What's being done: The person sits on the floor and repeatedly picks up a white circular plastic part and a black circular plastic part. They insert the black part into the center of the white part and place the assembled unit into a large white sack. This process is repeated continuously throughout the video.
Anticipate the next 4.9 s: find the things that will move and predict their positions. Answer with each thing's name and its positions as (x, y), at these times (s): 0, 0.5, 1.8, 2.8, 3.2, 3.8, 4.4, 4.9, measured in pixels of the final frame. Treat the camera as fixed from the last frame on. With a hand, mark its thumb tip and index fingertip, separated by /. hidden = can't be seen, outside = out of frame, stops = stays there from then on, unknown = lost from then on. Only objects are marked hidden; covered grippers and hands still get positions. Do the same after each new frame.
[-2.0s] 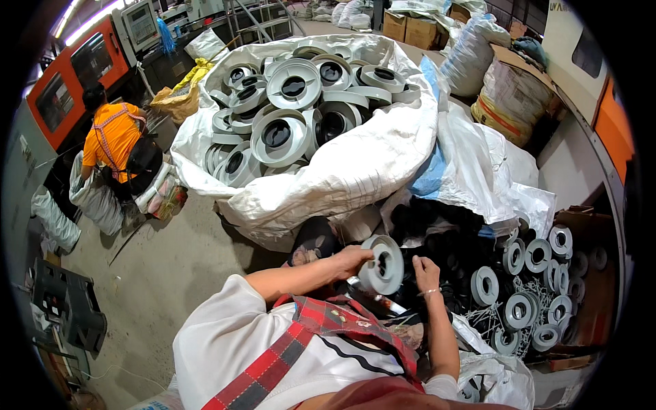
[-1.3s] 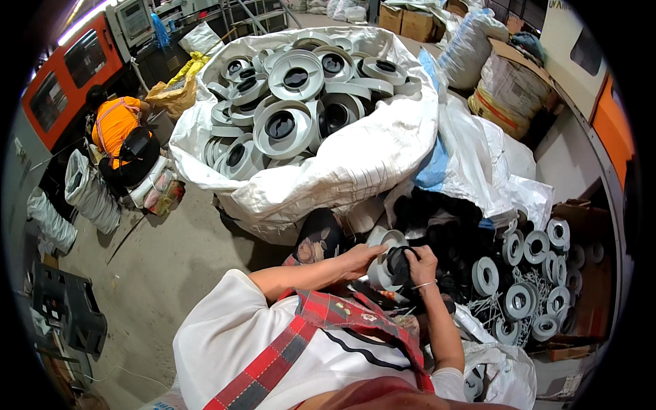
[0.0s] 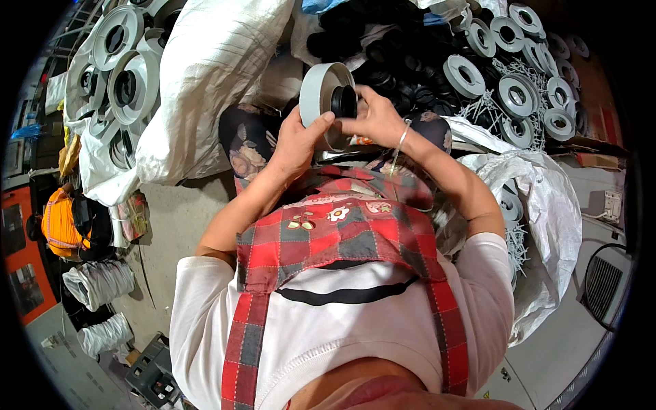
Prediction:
light grey plastic ring: (327, 100) hidden hidden outside stops
light grey plastic ring: (464, 76) (467, 76) (308, 115) (300, 89) (269, 23) outside outside outside
black plastic cap: hidden hidden (341, 110) (332, 89) (295, 29) outside outside outside
light grey plastic ring: (517, 95) (517, 95) (517, 95) (517, 95) (517, 95) (517, 95) (510, 106) (339, 83)
black plastic cap: hidden hidden hidden hidden hidden hidden (481, 110) (380, 104)
right hand: (346, 106)/(348, 110) (439, 75)/(458, 66) (332, 121)/(335, 107) (321, 112)/(313, 99) (303, 109)/(294, 93) (377, 71)/(380, 70) (489, 104)/(489, 103) (386, 92)/(374, 86)

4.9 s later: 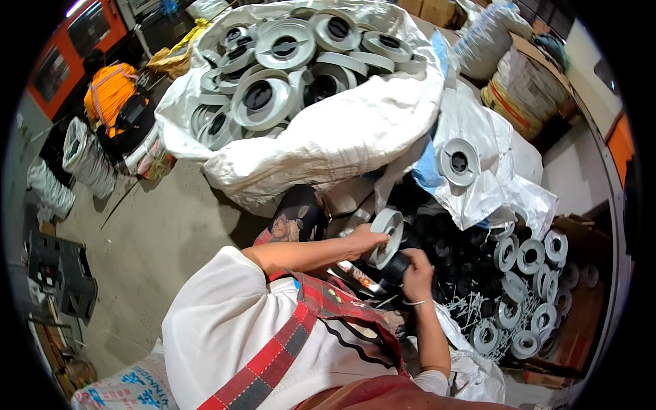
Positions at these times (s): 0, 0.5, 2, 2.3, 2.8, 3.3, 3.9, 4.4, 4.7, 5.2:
light grey plastic ring: (459, 162) (459, 162) (456, 159) (453, 166) (402, 165) (301, 34) hidden hidden hidden (257, 31)
black plastic cap: (459, 162) (459, 162) (457, 158) (455, 165) (429, 169) hidden hidden hidden hidden hidden
light grey plastic ring: (386, 238) (347, 238) outside (472, 69) hidden hidden hidden hidden hidden hidden
black plastic cap: (398, 266) (379, 246) outside (395, 20) hidden hidden hidden hidden hidden hidden
light grey plastic ring: (514, 286) (514, 286) (514, 286) (514, 286) (514, 286) (513, 285) (376, 240) (376, 240) (386, 251) (381, 249)
light grey plastic ring: hidden hidden (511, 310) (511, 310) (511, 310) (509, 314) (438, 275) stops
light grey plastic ring: (525, 344) (525, 344) (525, 344) (525, 344) (525, 344) (525, 344) (523, 347) (479, 293) hidden hidden
left hand: (390, 239)/(389, 242) (373, 236)/(373, 238) (349, 57)/outside (386, 195)/(413, 177) (397, 180)/(433, 179) (371, 114)/(394, 95) (372, 217)/(388, 201) (364, 240)/(364, 216) (383, 245)/(377, 232) (384, 242)/(379, 233)
right hand: (408, 261)/(404, 252) (370, 260)/(385, 230) (457, 168)/(459, 166) (445, 183)/(452, 174) (488, 237)/(508, 232) (506, 295)/(501, 305) (519, 350)/(521, 349) (494, 274)/(503, 273) (507, 240)/(516, 242) (491, 233)/(502, 234)

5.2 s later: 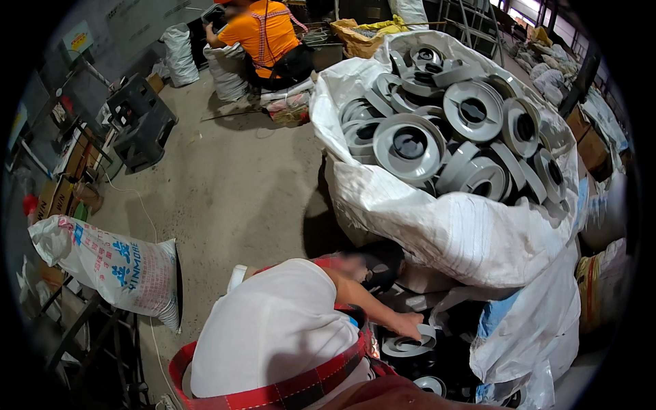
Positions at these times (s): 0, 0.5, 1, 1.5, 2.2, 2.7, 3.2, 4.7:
light grey plastic ring: (409, 340) (413, 306) (403, 289) (411, 321) (403, 312) (412, 318) hidden (512, 176)
black plastic cap: hidden hidden (432, 331) (422, 338) (399, 329) (409, 334) hidden (517, 170)
left hand: (416, 337)/(419, 326) (410, 319)/(415, 309) (396, 303)/(401, 295) (409, 318)/(412, 321) (390, 322)/(395, 320) (376, 339)/(408, 312) unknown
right hand: (490, 393)/(496, 401) (444, 358)/(457, 354) (429, 332)/(438, 337) (427, 336)/(439, 336) (379, 335)/(411, 322) (388, 332)/(428, 323) (410, 356)/(425, 361) (402, 362)/(417, 359)

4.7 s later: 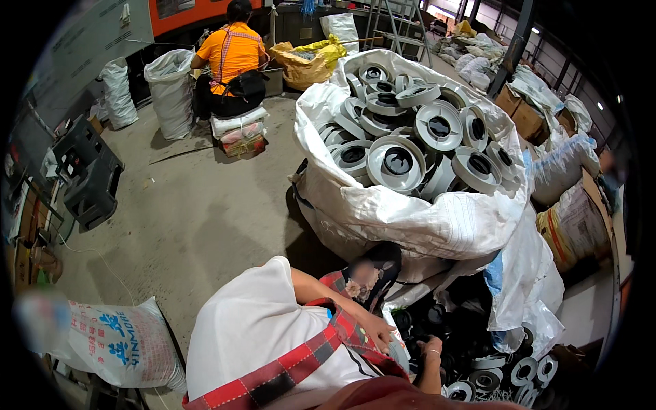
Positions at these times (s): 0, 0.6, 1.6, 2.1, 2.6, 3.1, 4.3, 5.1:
light grey plastic ring: hidden (415, 318) (414, 307) (412, 310) (400, 320) (422, 302) (407, 93) (407, 93)
black plastic cap: hidden (421, 323) (425, 319) (423, 320) (414, 328) (433, 313) hidden hidden
light grey plastic ring: (459, 394) (459, 394) (459, 394) (459, 394) (459, 394) (459, 394) (459, 398) (424, 312)
left hand: (379, 352)/(382, 350) (418, 305)/(418, 310) (417, 314)/(417, 311) (416, 316)/(416, 316) (415, 311)/(413, 316) (423, 320)/(426, 311) (447, 294)/(464, 281) (425, 305)/(424, 309)
right hand: (419, 344)/(430, 337) (434, 318)/(439, 316) (411, 325)/(433, 305) (409, 326)/(430, 309) (403, 333)/(423, 315) (429, 321)/(426, 315) (446, 387)/(445, 398) (443, 329)/(444, 324)

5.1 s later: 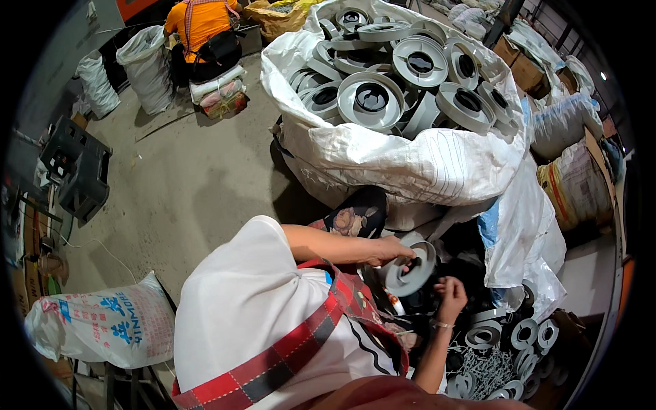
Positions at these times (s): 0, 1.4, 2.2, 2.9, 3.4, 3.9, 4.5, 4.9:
light grey plastic ring: (410, 266) (415, 256) (405, 269) (409, 269) (411, 267) (414, 263) (435, 261) hidden
black plastic cap: hidden (418, 265) (410, 278) (411, 276) (413, 273) (419, 271) (425, 270) hidden
left hand: (417, 258)/(417, 263) (411, 248)/(413, 254) (407, 254)/(405, 262) (410, 253)/(410, 261) (412, 253)/(413, 259) (411, 263)/(413, 254) (410, 270)/(416, 248) (493, 114)/(491, 84)
right hand: (437, 285)/(439, 280) (433, 258)/(435, 260) (404, 295)/(413, 269) (401, 289)/(416, 262) (402, 286)/(421, 261) (408, 276)/(425, 263) (421, 273)/(422, 272) (467, 299)/(477, 310)

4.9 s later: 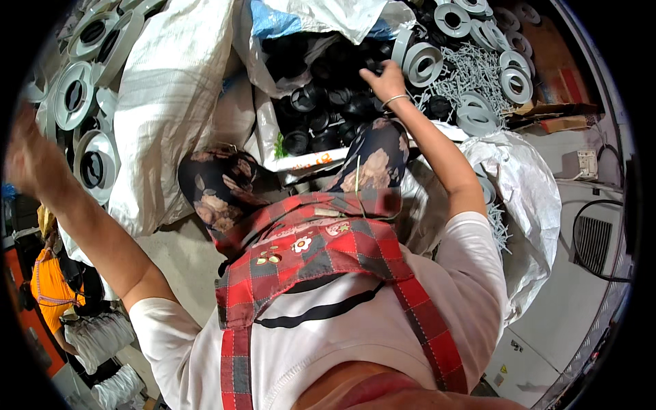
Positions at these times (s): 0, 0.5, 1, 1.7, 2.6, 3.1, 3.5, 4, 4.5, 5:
light grey plastic ring: (422, 64) (409, 58) (310, 142) (251, 147) (271, 145) (238, 79) (177, 62) (119, 53) (80, 52) (80, 52)
black plastic cap: hidden hidden hidden (300, 90) (291, 133) hidden hidden hidden (78, 52) (78, 52)
light grey plastic ring: (402, 47) (387, 45) (327, 116) (311, 135) (311, 135) (311, 135) (340, 118) (297, 183) (292, 190) (249, 141)
left hand: (65, 82)/(45, 83) (276, 150)/(265, 126) (295, 143)/(283, 124) (246, 146)/(253, 140) (243, 143)/(262, 139) (224, 146)/(190, 107) (169, 110)/(165, 89) (280, 176)/(289, 166) (306, 201)/(303, 189) (266, 120)/(271, 121)
right hand: (359, 73)/(382, 64) (378, 58)/(401, 40) (322, 114)/(320, 99) (299, 82)/(295, 76) (289, 150)/(265, 125) (283, 127)/(286, 143) (342, 144)/(341, 125) (339, 111)/(339, 92) (362, 95)/(360, 88) (344, 52)/(352, 49)

